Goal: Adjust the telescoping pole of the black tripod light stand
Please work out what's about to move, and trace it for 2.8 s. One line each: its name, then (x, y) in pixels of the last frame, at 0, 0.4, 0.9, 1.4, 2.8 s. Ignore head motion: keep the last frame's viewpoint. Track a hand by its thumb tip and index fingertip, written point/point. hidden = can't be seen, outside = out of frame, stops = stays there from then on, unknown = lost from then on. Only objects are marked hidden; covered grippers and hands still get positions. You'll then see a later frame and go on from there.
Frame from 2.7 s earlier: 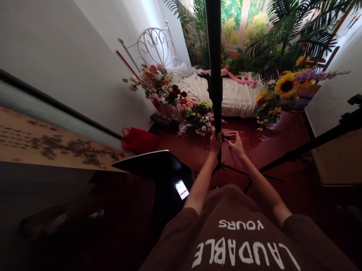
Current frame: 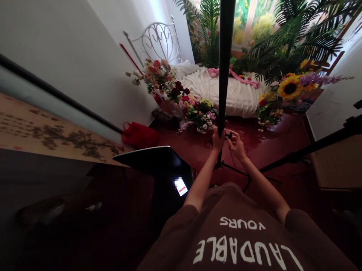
black tripod light stand: (222, 108) (222, 108) (222, 108) (222, 107) (214, 105)
black tripod light stand with hanging plug: (304, 151) (304, 151) (304, 151) (304, 151) (334, 138)
left hand: (224, 130)/(221, 130) (224, 130)/(221, 130) (224, 130)/(221, 130) (219, 138)/(218, 133) (302, 156)/(302, 153)
right hand: (227, 139)/(229, 131) (228, 139)/(229, 134) (229, 133)/(228, 138) (235, 151)/(235, 154) (304, 161)/(304, 163)

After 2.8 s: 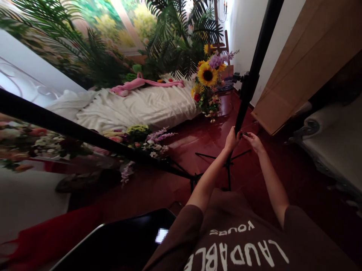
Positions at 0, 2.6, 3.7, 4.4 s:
black tripod light stand with hanging plug: (242, 111) (242, 114) (242, 113) (241, 122)
right hand: (242, 135)/(244, 135) (234, 128)/(236, 112) (245, 132)/(243, 130) (241, 147)/(244, 145)

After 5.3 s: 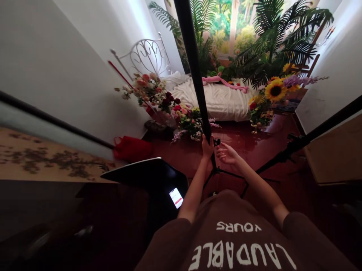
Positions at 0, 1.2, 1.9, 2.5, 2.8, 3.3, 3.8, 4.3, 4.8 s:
black tripod light stand: (204, 113) (206, 113) (205, 113) (203, 105) (203, 104) (203, 104) (203, 105) (204, 112) (205, 114)
left hand: (212, 136)/(210, 135) (213, 136)/(211, 135) (211, 126)/(210, 126) (207, 108)/(208, 106) (208, 109)/(208, 107) (208, 109)/(208, 107) (207, 109)/(209, 111) (210, 129)/(211, 130) (211, 136)/(207, 129)
right hand: (221, 144)/(221, 147) (216, 145)/(220, 146) (221, 151)/(220, 148) (218, 151)/(214, 145) (218, 148)/(217, 138) (218, 139)/(218, 146) (218, 136)/(217, 145) stops

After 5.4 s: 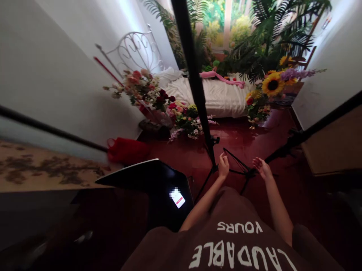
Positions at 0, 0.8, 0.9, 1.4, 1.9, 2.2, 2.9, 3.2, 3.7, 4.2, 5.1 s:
black tripod light stand with hanging plug: (294, 141) (310, 135) (311, 135) (310, 134) (311, 133) (312, 131) (318, 125) (314, 129) (309, 131) (307, 131) (304, 131)
left hand: (226, 156)/(224, 153) (289, 150)/(290, 143) (289, 150)/(289, 143) (290, 150)/(289, 144) (286, 151)/(288, 145) (287, 150)/(286, 139) (290, 150)/(288, 144) stops
right hand: (259, 158)/(258, 158) (294, 152)/(290, 156) (294, 153)/(291, 156) (299, 155)/(296, 157) (286, 141)/(288, 143) (285, 136)/(285, 139) (304, 117)/(304, 121) (302, 124)/(301, 128) (296, 154)/(297, 152) (293, 157)/(295, 153) (293, 153)/(294, 152)

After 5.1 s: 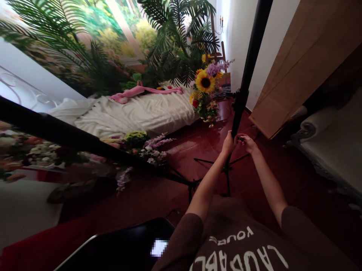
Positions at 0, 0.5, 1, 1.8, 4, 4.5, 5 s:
black tripod light stand: (110, 152) (110, 152) (110, 152) (59, 175) (45, 180) (51, 180) (42, 190)
black tripod light stand with hanging plug: (238, 116) (236, 118) (238, 125) stops
right hand: (240, 137)/(240, 135) (240, 137)/(242, 137) (229, 163)/(230, 160) (171, 168)/(174, 171) (82, 152)/(52, 120) (126, 171)/(122, 158) (140, 178)/(131, 161)

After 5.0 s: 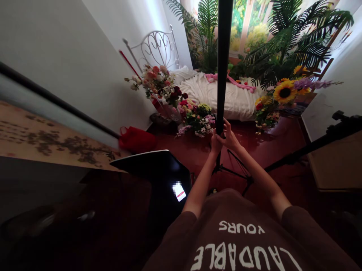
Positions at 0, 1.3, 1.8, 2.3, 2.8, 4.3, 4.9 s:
black tripod light stand with hanging plug: (303, 151) (303, 151) (303, 151) (303, 151) (313, 142) (316, 141) (316, 141)
right hand: (217, 136)/(219, 122) (227, 137)/(227, 141) (241, 160)/(240, 162) (306, 165)/(293, 166) (305, 161)/(298, 164) (318, 125)/outside (306, 133)/(339, 125)

